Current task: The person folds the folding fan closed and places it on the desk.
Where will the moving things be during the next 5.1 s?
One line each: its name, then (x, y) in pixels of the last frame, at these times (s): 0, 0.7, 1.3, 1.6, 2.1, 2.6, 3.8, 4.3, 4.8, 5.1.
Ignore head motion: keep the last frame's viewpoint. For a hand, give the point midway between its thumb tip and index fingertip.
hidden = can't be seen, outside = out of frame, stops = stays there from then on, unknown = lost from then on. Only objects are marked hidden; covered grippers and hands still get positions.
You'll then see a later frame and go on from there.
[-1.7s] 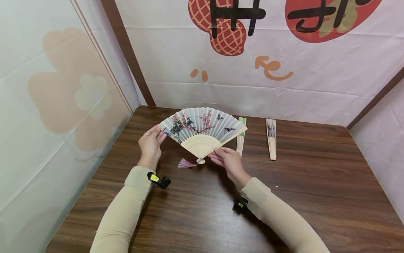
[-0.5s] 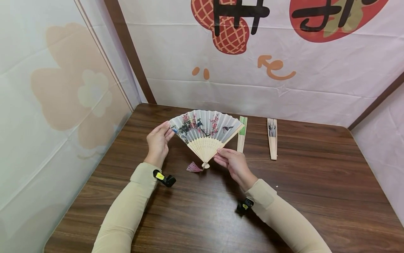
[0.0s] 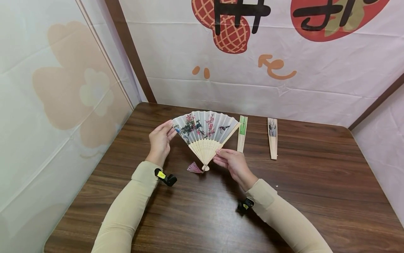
floral folding fan with pink tassel: (206, 138) (205, 140) (204, 143) (205, 144) (203, 145) (203, 147) stops
left hand: (163, 122) (167, 122) (170, 122) (172, 123) (173, 124) (175, 125) (177, 125) (178, 125) stops
right hand: (209, 151) (206, 153) (205, 155) (204, 156) (202, 158) (202, 160) stops

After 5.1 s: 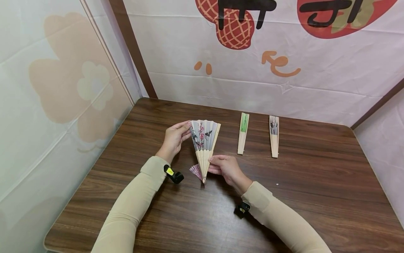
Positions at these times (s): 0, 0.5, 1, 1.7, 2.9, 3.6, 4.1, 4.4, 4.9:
floral folding fan with pink tassel: (205, 148) (204, 149) (204, 149) (204, 151) (204, 153) (209, 145) (213, 140) stops
left hand: (182, 123) (185, 123) (185, 124) (187, 124) (191, 126) (197, 133) (201, 138) stops
right hand: (200, 159) (200, 160) (199, 161) (198, 162) (197, 164) (201, 154) (205, 149) stops

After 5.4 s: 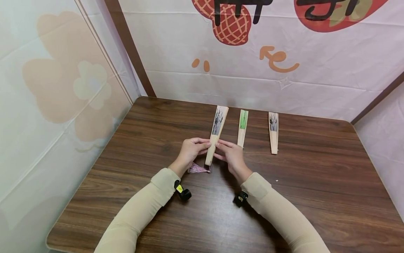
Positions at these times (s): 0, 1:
floral folding fan with pink tassel: (215, 136) (211, 125)
left hand: (203, 142) (200, 130)
right hand: (208, 142) (202, 134)

